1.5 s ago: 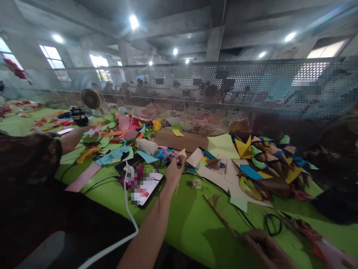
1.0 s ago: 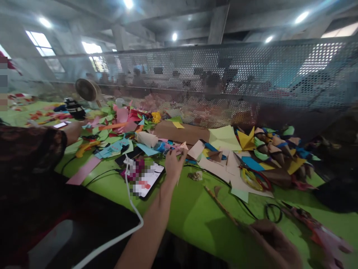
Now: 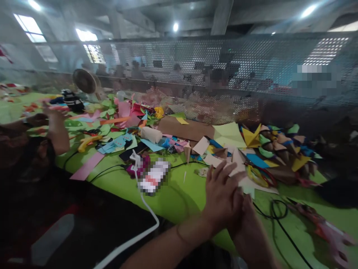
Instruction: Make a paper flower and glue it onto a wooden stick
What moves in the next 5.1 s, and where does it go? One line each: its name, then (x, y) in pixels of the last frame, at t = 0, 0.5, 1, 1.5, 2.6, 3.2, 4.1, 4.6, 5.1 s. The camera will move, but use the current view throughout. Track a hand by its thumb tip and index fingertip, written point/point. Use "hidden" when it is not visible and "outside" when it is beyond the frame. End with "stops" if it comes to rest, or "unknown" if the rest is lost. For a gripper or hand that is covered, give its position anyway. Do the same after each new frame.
left hand: (243, 190)/(248, 173) (225, 172)/(235, 172) (235, 192)/(233, 195) (236, 196)/(236, 197) (235, 214)/(229, 212) (234, 204)/(235, 209) (228, 192)/(225, 198) (182, 144)/(177, 139) (187, 145)/(184, 135)
right hand: (240, 200)/(221, 185) (235, 187)/(225, 180) (234, 191)/(237, 186) (236, 197)/(242, 189) (236, 207)/(238, 192) (244, 210)/(242, 198) (259, 214)/(253, 204) unknown

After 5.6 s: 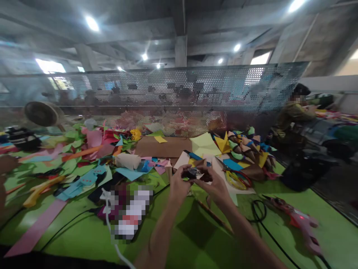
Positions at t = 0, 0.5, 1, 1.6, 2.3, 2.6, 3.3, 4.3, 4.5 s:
small black crumpled bundle: (191, 173) (197, 178) (200, 177) (199, 181) (199, 181) (198, 182) (195, 184) (194, 185) (198, 185)
left hand: (193, 181)/(191, 166) (200, 183)/(197, 169) (201, 178)/(200, 174) (200, 180)/(199, 177) (198, 180)/(199, 178) (198, 180)/(199, 179) (200, 177)/(198, 181) (198, 179)/(197, 182) (200, 186)/(201, 187)
right hand: (196, 178)/(197, 169) (201, 180)/(202, 177) (203, 180)/(204, 177) (203, 178)/(205, 179) (203, 178)/(202, 173) (203, 179)/(202, 175) (201, 181)/(201, 178) (201, 179)/(203, 180) (204, 177)/(205, 181)

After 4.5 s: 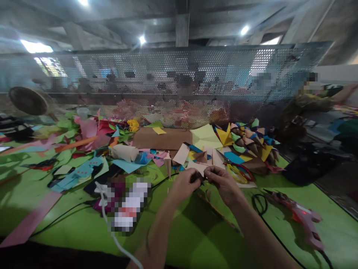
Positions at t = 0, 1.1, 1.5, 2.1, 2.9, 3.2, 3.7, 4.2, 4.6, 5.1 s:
small black crumpled bundle: (199, 179) (172, 175) (162, 173) (162, 173) (162, 173) (162, 173) (162, 173) (162, 173) (162, 173) (163, 166)
left hand: (200, 180)/(201, 180) (172, 161)/(173, 157) (184, 157)/(196, 157) (176, 156)/(188, 155) (166, 157)/(181, 152) (164, 157)/(178, 152) (162, 157)/(176, 152) (164, 158)/(177, 153) (174, 155)/(183, 153) (167, 168)/(158, 163)
right hand: (205, 172)/(207, 175) (215, 168)/(214, 166) (198, 177)/(196, 175) (189, 189)/(184, 170) (183, 200)/(179, 173) (182, 205)/(179, 174) (185, 199)/(181, 173) (186, 194)/(180, 175) (193, 181)/(192, 174) (202, 175)/(202, 171)

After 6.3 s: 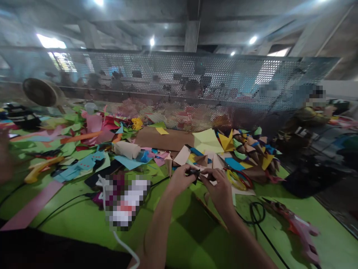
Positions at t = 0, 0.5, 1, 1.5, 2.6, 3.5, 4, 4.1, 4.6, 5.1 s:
small black crumpled bundle: (193, 174) (195, 175) (195, 175) (195, 175) (195, 177) (155, 170) stops
left hand: (196, 175)/(198, 171) (201, 176)/(201, 174) (200, 174)/(202, 172) (199, 174)/(201, 172) (201, 173)/(203, 171) (183, 156)/(192, 154) (171, 157)/(181, 153) (169, 157)/(179, 154) (164, 158)/(175, 154) (170, 157)/(181, 155)
right hand: (203, 174)/(202, 174) (205, 173)/(206, 174) (204, 174)/(201, 170) (204, 174)/(201, 170) (204, 175)/(206, 172) (196, 180)/(191, 170) (190, 190)/(185, 169) (191, 190)/(183, 171) (188, 191)/(181, 173) (188, 186)/(187, 180)

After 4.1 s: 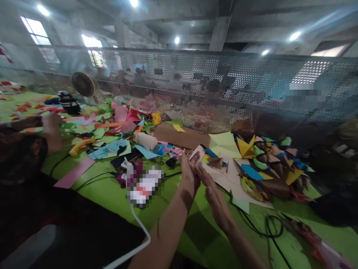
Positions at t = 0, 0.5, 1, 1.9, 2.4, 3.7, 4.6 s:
peach paper flower cone: (182, 159) (182, 159) (182, 159) (182, 156) (201, 149) (235, 178) (236, 179)
left hand: (184, 152)/(194, 151) (180, 153)/(191, 151) (185, 153)/(197, 153) (182, 159)/(179, 158) (201, 159)/(196, 152) (239, 188)/(237, 175) (242, 190)/(238, 177)
right hand: (205, 186)/(198, 168) (202, 186)/(196, 169) (201, 183)/(201, 177) (219, 176)/(219, 174) (229, 174)/(228, 170) (258, 171)/(258, 168) (256, 170)/(254, 168)

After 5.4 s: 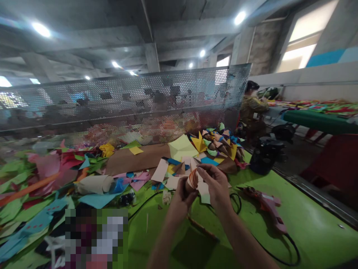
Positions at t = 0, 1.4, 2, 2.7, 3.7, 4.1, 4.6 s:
peach paper flower cone: (192, 181) (192, 180) (191, 179) (191, 180) (193, 181) (191, 178) (160, 170)
left hand: (197, 191)/(191, 179) (196, 191)/(196, 179) (199, 190)/(195, 179) (201, 190)/(195, 178) (198, 192)/(199, 182) (197, 188)/(195, 178) (165, 175)/(162, 176)

